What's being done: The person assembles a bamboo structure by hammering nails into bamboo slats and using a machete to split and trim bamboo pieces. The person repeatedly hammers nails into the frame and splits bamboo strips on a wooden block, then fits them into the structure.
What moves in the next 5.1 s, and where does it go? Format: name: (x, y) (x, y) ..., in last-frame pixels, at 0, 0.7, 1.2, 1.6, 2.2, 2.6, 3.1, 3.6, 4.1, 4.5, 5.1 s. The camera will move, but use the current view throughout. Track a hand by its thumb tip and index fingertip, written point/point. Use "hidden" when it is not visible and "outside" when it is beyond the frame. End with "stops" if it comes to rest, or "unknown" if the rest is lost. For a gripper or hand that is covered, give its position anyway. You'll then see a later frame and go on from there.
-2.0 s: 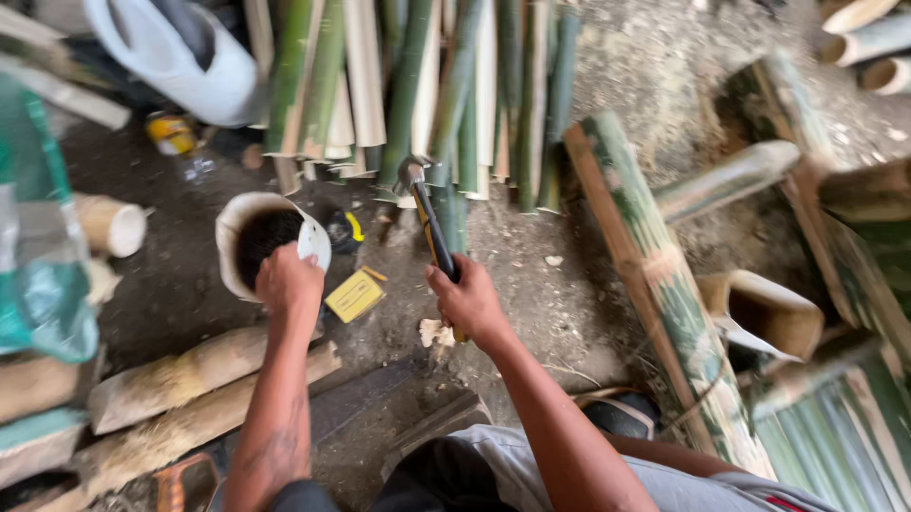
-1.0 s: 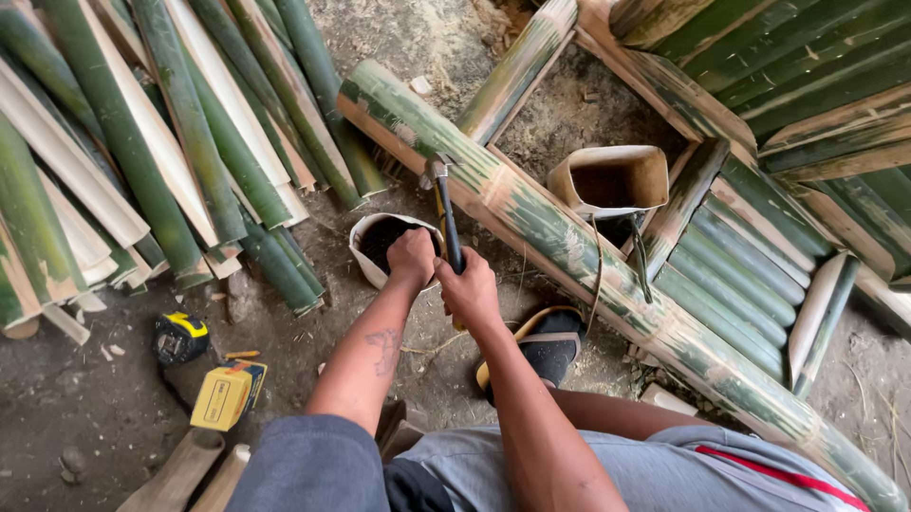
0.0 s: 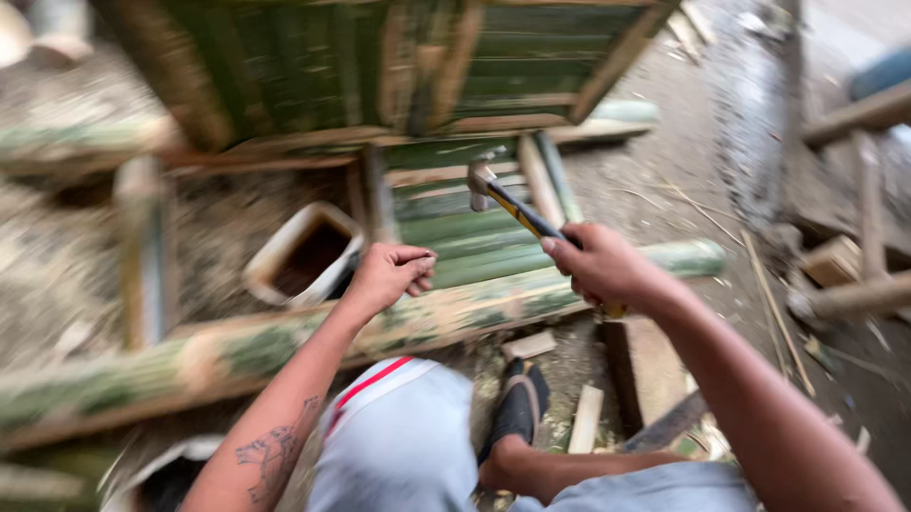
claw hammer with yellow and black handle: (538, 228) (597, 255) (612, 245) (613, 249) (596, 263) (592, 268) (596, 269) (590, 272) (603, 249) (592, 245) (614, 255)
left hand: (435, 262)/(437, 255) (557, 226)/(560, 219) (559, 225)/(561, 222) (559, 224)/(560, 221) (561, 224)/(563, 221) (562, 222)/(564, 218) (563, 220)/(564, 219) (564, 224)/(565, 209) (563, 241)/(564, 199) stops
right hand: (546, 244)/(565, 267) (600, 278)/(598, 283) (604, 257)/(603, 261) (603, 256)/(601, 263) (592, 284)/(588, 297) (591, 289)/(586, 304) (593, 289)/(587, 308) (589, 292)/(585, 307) (601, 265)/(596, 277) (597, 263)/(595, 273) (604, 263)/(600, 267)

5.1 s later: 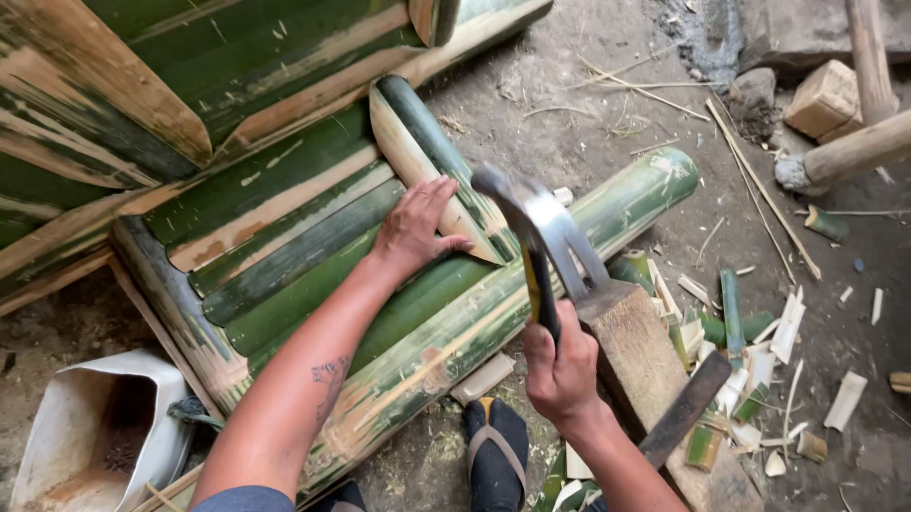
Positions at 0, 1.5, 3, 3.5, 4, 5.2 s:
claw hammer with yellow and black handle: (538, 277) (320, 379) outside (478, 184) (477, 160) (445, 153)
left hand: (467, 239)/(449, 177) (214, 371)/(203, 346) outside (345, 181)/(353, 178) (412, 123)/(409, 110) (412, 137)/(414, 131)
right hand: (526, 302)/(524, 297) (352, 416)/(385, 413) outside (485, 203)/(489, 231) (487, 191)/(494, 218) (459, 192)/(475, 199)

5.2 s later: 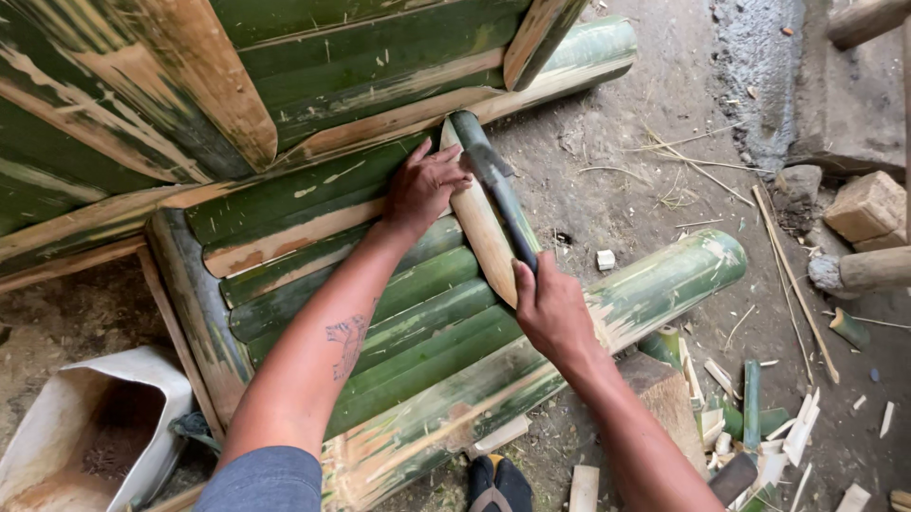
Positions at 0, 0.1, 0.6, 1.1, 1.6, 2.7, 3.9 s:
claw hammer with yellow and black handle: (514, 228) (534, 228) (546, 237) (557, 251) (538, 209) (371, 326) (365, 372)
left hand: (467, 187)/(470, 182) (467, 186)/(468, 180) (479, 213)/(458, 130) (477, 224)/(457, 140) (481, 224)/(459, 136) (251, 289)/(248, 274) (297, 313)/(292, 306)
right hand: (522, 273)/(536, 281) (532, 275)/(539, 283) (553, 302)/(553, 308) (539, 285)/(539, 286) (539, 258)/(540, 268) (417, 347)/(420, 372) (406, 382)/(411, 401)

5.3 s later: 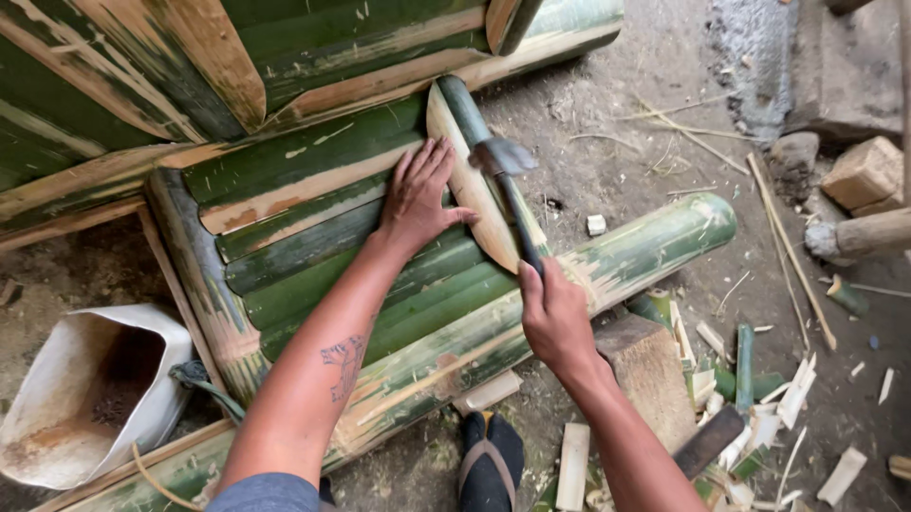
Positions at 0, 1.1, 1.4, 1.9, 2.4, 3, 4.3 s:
claw hammer with yellow and black handle: (520, 228) (506, 235) (483, 233) (336, 240) stops
left hand: (477, 217)/(448, 141) (481, 224)/(441, 135) (418, 218)/(386, 155) (138, 491)/(131, 451) outside outside outside
right hand: (525, 267)/(526, 279) (521, 264)/(532, 268) (494, 271)/(508, 269) outside outside outside outside

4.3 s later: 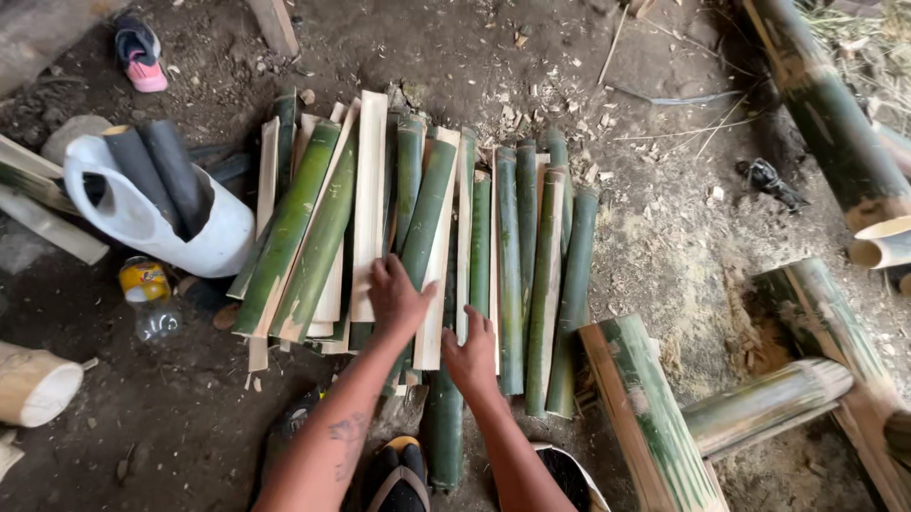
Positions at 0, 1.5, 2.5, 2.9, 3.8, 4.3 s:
green split bamboo slat: (420, 242) outside outside outside outside outside
left hand: (430, 281)/(389, 251) outside/(645, 495) outside outside outside outside
right hand: (450, 331)/(469, 307) outside/(727, 503) outside outside outside outside

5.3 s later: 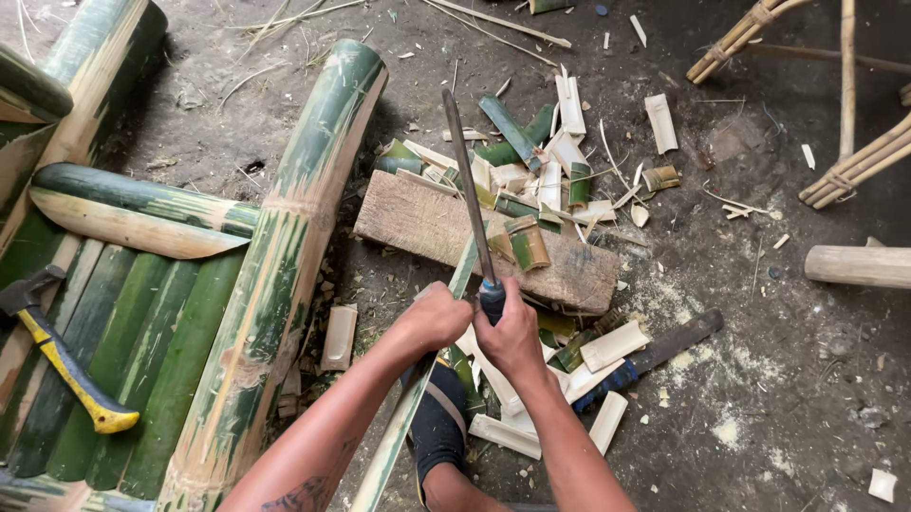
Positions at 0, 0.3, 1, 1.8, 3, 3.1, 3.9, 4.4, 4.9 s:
green split bamboo slat: (420, 373) (414, 366) (423, 369) (419, 376) (416, 381) (414, 384) (412, 382) (381, 360) (289, 341)
machete with blue-banded handle: (473, 210) (488, 202) (482, 224) (473, 226) (533, 209) (479, 242) (476, 247) (511, 261) (489, 247)
left hand: (461, 305)/(442, 307) (457, 308)/(449, 316) (461, 314)/(431, 301) (452, 321)/(429, 299) (447, 337)/(432, 317) (445, 339)/(431, 321) (444, 340)/(425, 321) (433, 319)/(416, 289) (392, 300)/(394, 286)
right hand: (473, 300)/(490, 277) (477, 305)/(494, 297) (477, 313)/(488, 306) (474, 300)/(487, 289) (490, 306)/(503, 304) (477, 319)/(489, 310) (470, 323)/(484, 316) (505, 305)/(508, 301) (492, 279)/(499, 292)

